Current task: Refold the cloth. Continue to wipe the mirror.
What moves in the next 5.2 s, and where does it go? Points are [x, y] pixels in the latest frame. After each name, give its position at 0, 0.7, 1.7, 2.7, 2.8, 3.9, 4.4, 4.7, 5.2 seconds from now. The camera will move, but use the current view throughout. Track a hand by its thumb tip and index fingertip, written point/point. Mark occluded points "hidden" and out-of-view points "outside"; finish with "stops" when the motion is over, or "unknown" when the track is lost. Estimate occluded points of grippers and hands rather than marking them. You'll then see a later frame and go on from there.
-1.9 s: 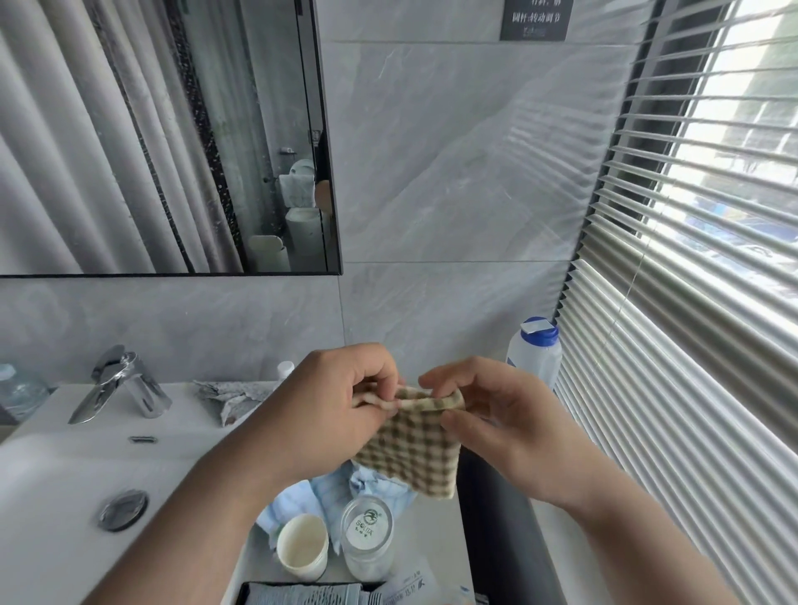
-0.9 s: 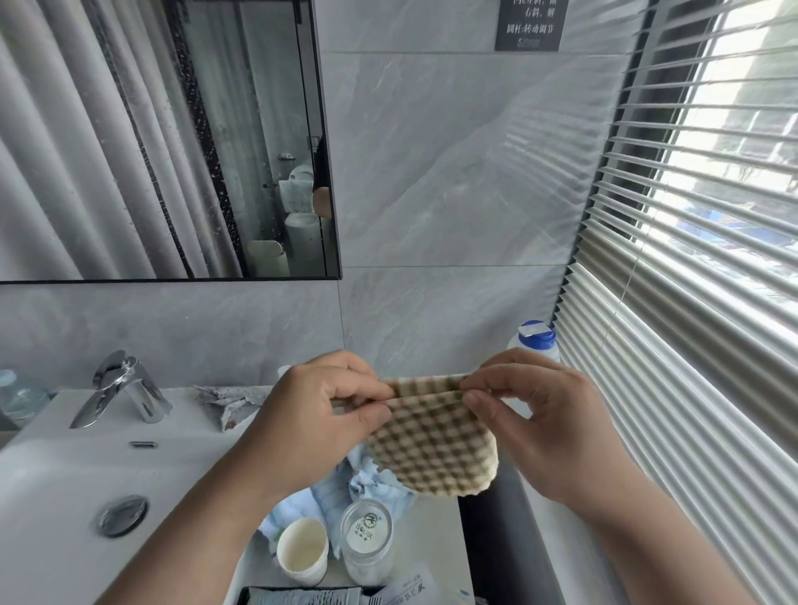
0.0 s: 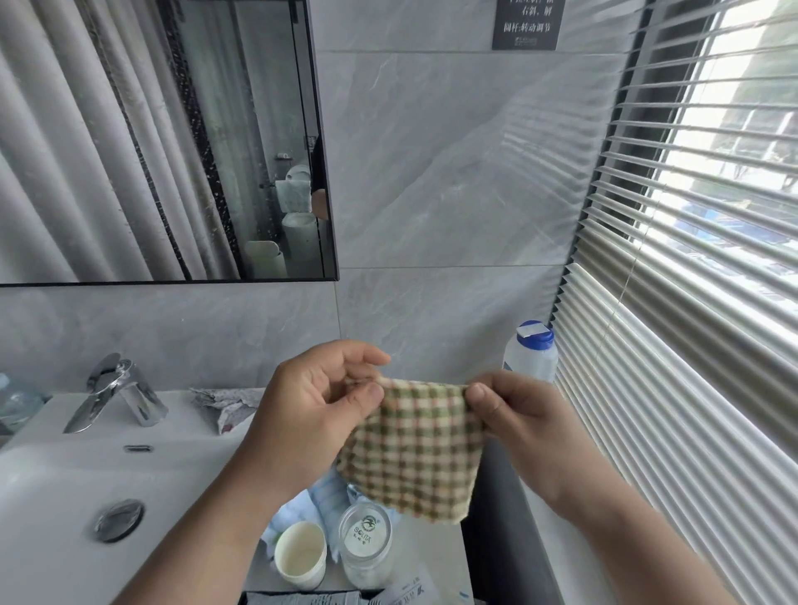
green and cream checkered cloth: [414, 448] [429, 429] [422, 446] [439, 461] [430, 439] [303, 345] [268, 216] [245, 133] outside
left hand: [378, 390]/[394, 359] [413, 411]/[416, 407] [427, 442]/[420, 438] [434, 424]/[428, 416] [418, 399]/[405, 419] [274, 294]/[299, 303] unknown
right hand: [456, 384]/[450, 401] [448, 406]/[445, 385] [432, 414]/[431, 376] [446, 379]/[438, 381] [440, 380]/[434, 373] [422, 163]/[422, 139] unknown

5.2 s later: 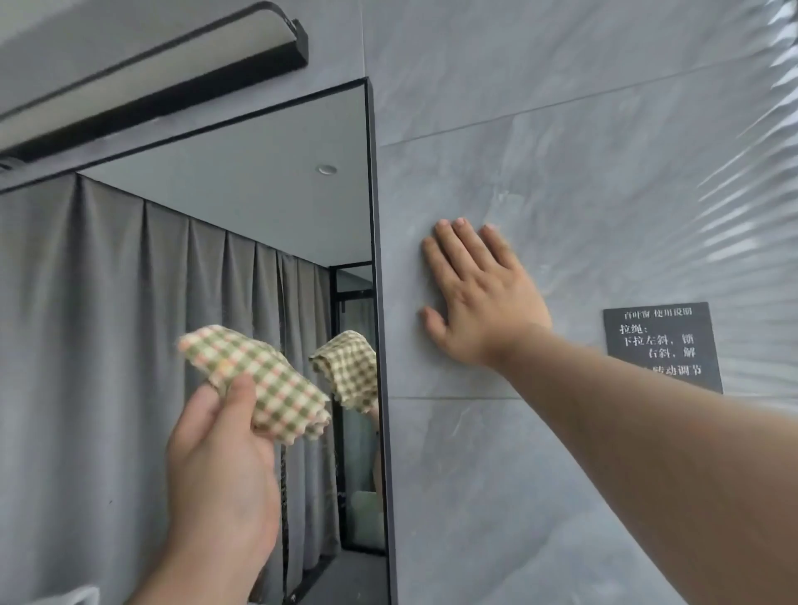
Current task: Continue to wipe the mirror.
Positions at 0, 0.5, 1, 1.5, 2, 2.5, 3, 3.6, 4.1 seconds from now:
green and cream checkered cloth: [258, 382] [360, 301] [338, 266] [340, 130] [339, 227] [336, 314] [342, 120] [343, 267] [337, 374]
left hand: [247, 376]/[259, 351] [369, 296]/[361, 287] [372, 257]/[334, 214] [369, 127]/[348, 89] [374, 236]/[363, 181] [368, 340]/[362, 279] [373, 117]/[349, 73] [377, 285]/[363, 226] [373, 410]/[362, 349]
right hand: [428, 305]/[440, 237] [426, 304]/[440, 241] [429, 305]/[440, 244] [430, 305]/[442, 243] [431, 308]/[443, 245] [430, 307]/[443, 245] [432, 306]/[444, 245] [433, 325]/[449, 262] [436, 332]/[453, 270]

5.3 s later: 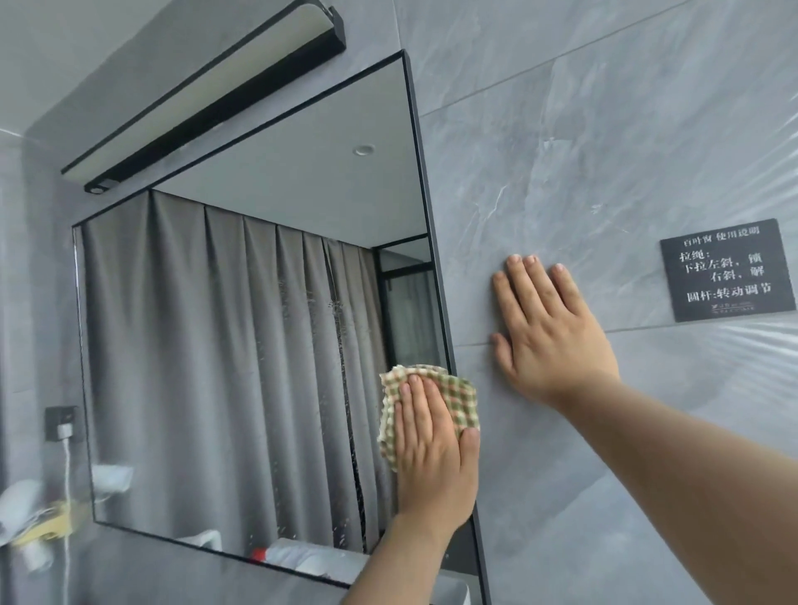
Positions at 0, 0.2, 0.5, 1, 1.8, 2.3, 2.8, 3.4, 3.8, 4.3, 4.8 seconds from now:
green and cream checkered cloth: [426, 415] [424, 423] [395, 273] [396, 331] [389, 377] [410, 388] [445, 561] [417, 390] [390, 210] [399, 265] [430, 408]
left hand: [463, 427]/[421, 377] [454, 438]/[421, 389] [429, 267]/[389, 233] [430, 330]/[389, 290] [414, 390]/[385, 342] [438, 428]/[430, 368] [479, 604]/[463, 535] [452, 418]/[429, 360] [424, 213]/[391, 175] [435, 268]/[402, 227] [461, 426]/[426, 377]
right hand: [503, 329]/[511, 270] [502, 330]/[512, 271] [503, 329]/[511, 271] [501, 329]/[511, 272] [502, 331]/[511, 273] [500, 343]/[510, 284] [503, 347]/[510, 286] stops

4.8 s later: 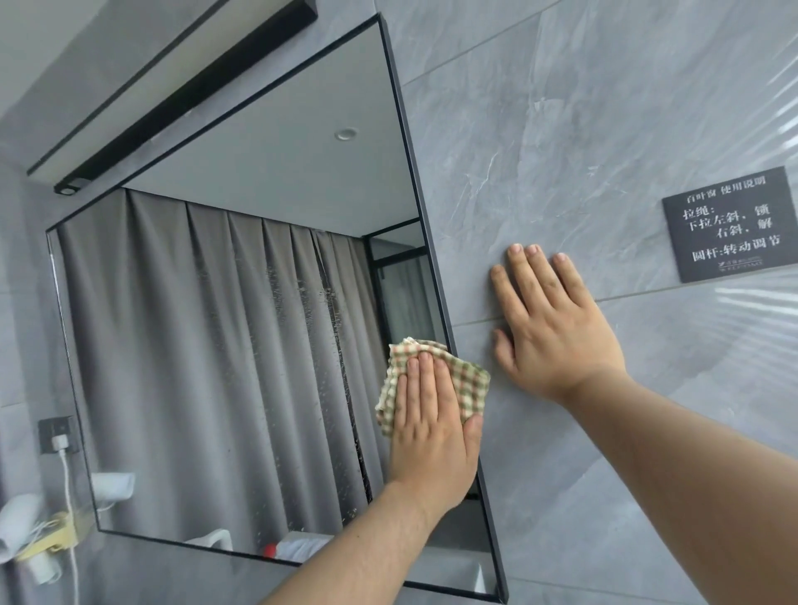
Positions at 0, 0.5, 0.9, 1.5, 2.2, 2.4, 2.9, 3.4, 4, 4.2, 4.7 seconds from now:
green and cream checkered cloth: [431, 390] [404, 266] [392, 214] [418, 314] [376, 224] [378, 213] [381, 171] [378, 104] [381, 120] [392, 170] [392, 199]
left hand: [465, 406]/[426, 360] [441, 274]/[399, 229] [428, 213]/[388, 168] [427, 309]/[421, 263] [400, 228]/[383, 192] [399, 215]/[380, 170] [402, 172]/[376, 130] [400, 98]/[372, 59] [409, 118]/[380, 75] [420, 169]/[391, 124] [417, 203]/[395, 152]
right hand: [504, 325]/[509, 264] [503, 324]/[508, 264] [504, 324]/[509, 265] [505, 324]/[509, 266] [505, 330]/[507, 268] [505, 328]/[508, 268] [506, 332]/[509, 274] [483, 258]/[486, 199] [482, 257]/[484, 198] [490, 289]/[495, 227] [489, 293]/[498, 230]

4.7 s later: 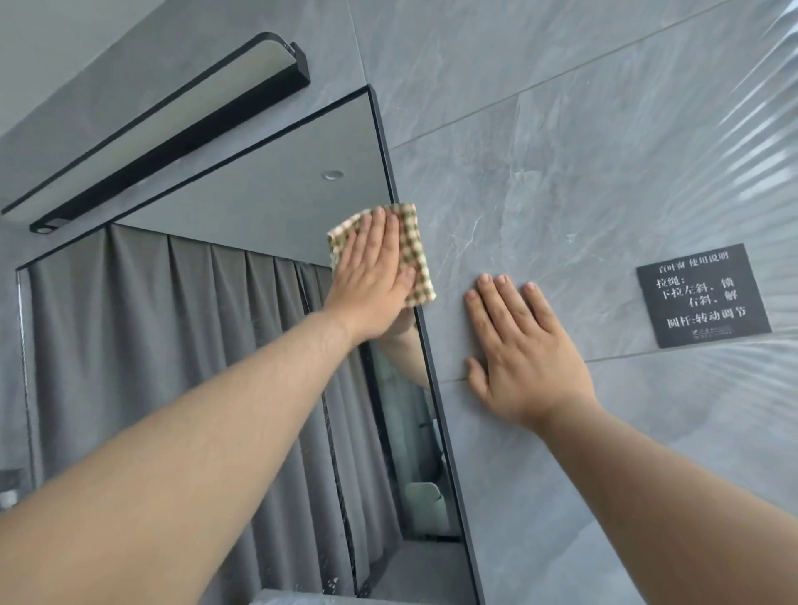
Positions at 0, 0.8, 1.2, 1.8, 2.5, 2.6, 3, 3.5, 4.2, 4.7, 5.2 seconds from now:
green and cream checkered cloth: [380, 257] [401, 372] [419, 496] [399, 366] [400, 391] [400, 386] outside [385, 547] [360, 412] outside [392, 403]
left hand: [405, 262]/[384, 212] [426, 376]/[387, 332] [444, 499]/[405, 444] [434, 378]/[393, 328] [444, 407]/[387, 352] [443, 400]/[387, 351] outside/[415, 572] [419, 537]/[345, 511] [401, 423]/[347, 373] outside/[422, 563] [422, 411]/[403, 355]
right hand: [476, 352]/[483, 290] [474, 355]/[482, 289] [479, 375]/[489, 309] [487, 401]/[496, 333] [527, 472]/[524, 401] stops

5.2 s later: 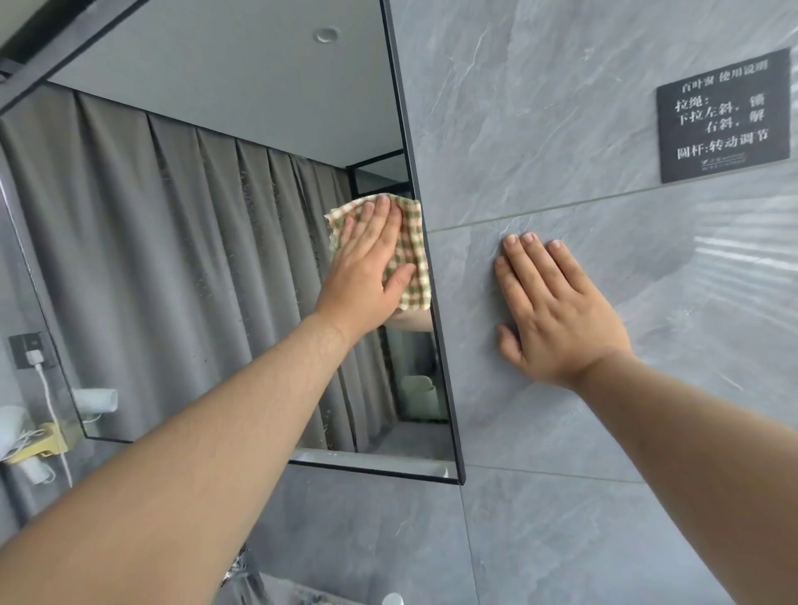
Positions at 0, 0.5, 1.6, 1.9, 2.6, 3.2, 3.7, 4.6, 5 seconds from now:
green and cream checkered cloth: [379, 252] [396, 417] [421, 393] [414, 458] [324, 312] [342, 458] [329, 359] [372, 454] [405, 420]
left hand: [409, 260]/[391, 203] [425, 436]/[395, 377] [458, 419]/[431, 353] [449, 486]/[417, 425] [348, 308]/[296, 285] [360, 444]/[311, 443] [355, 354]/[302, 333] [398, 451]/[344, 431] [426, 431]/[393, 384]

